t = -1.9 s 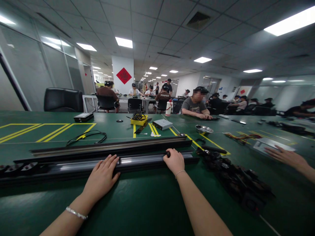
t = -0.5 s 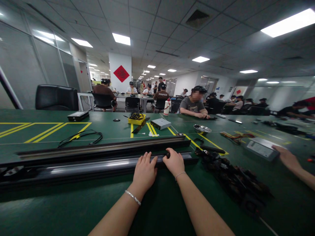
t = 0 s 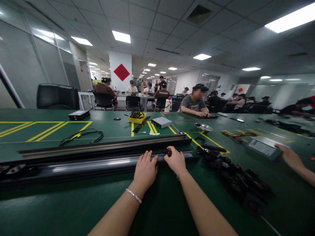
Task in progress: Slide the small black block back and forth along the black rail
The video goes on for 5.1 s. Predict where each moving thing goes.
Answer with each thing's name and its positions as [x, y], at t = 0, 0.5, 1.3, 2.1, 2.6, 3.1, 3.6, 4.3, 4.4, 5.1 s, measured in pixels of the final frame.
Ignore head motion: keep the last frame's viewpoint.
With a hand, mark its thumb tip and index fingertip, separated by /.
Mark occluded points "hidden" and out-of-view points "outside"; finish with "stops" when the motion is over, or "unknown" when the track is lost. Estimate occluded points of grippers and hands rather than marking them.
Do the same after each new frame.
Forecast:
right hand: [167, 155]/[167, 149] [168, 155]/[167, 151] [169, 155]/[168, 152] [170, 155]/[169, 151] [170, 155]/[169, 152] [172, 155]/[170, 149] [172, 155]/[170, 150] [173, 155]/[173, 148] stops

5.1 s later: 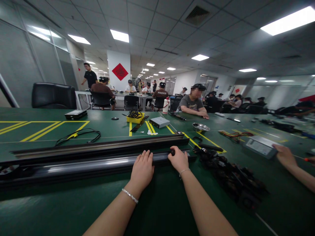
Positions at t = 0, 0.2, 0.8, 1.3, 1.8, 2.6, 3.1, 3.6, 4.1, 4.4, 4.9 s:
small black block: [173, 152] [173, 152] [174, 152] [174, 152] [175, 153] [176, 153] [177, 153] [177, 152] [178, 152] stops
right hand: [171, 154]/[170, 150] [171, 154]/[170, 149] [173, 154]/[171, 149] [173, 154]/[171, 150] [173, 154]/[172, 149] [175, 154]/[172, 150] [175, 154]/[174, 150] [175, 154]/[174, 150] [176, 154]/[175, 150] [177, 153]/[176, 149] [178, 154]/[177, 148]

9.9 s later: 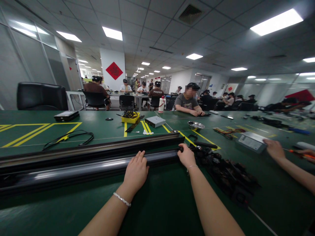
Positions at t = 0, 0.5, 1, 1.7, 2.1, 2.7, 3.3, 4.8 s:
small black block: [181, 149] [182, 150] [182, 150] [183, 149] [184, 149] [185, 149] [186, 148] [188, 148]
right hand: [180, 151]/[178, 146] [180, 151]/[179, 147] [180, 151]/[180, 147] [182, 151]/[181, 146] [182, 151]/[182, 144] [183, 151]/[183, 146] [184, 150]/[184, 145] [187, 150]/[187, 145]

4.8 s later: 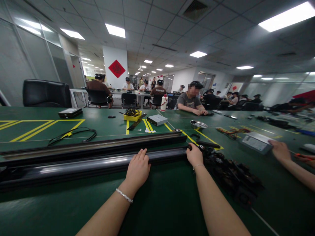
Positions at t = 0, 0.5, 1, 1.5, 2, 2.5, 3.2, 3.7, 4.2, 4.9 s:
small black block: [190, 147] [191, 147] [193, 148] [197, 148] [203, 148] hidden hidden hidden hidden hidden
small black block: hidden hidden hidden hidden hidden hidden outside outside outside [12, 174]
left hand: [148, 164]/[148, 159] [148, 164]/[149, 159] [148, 164]/[149, 159] [148, 164]/[148, 159] [148, 164]/[148, 159] [149, 165]/[150, 155] [138, 168]/[138, 153] [53, 166]/[45, 156] unknown
right hand: [189, 149]/[189, 144] [190, 148]/[189, 143] [192, 149]/[191, 143] [197, 149]/[197, 143] [207, 150]/[204, 145] [199, 146]/[207, 138] [138, 157]/[138, 150] [134, 158]/[132, 152] [124, 162]/[125, 153] [97, 175]/[100, 158]

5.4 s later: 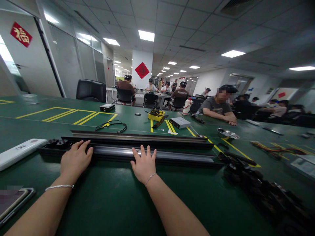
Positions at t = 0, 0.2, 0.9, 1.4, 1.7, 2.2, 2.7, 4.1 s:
small black block: [88, 149] [88, 149] [92, 148] [93, 148] [94, 148] [95, 148] stops

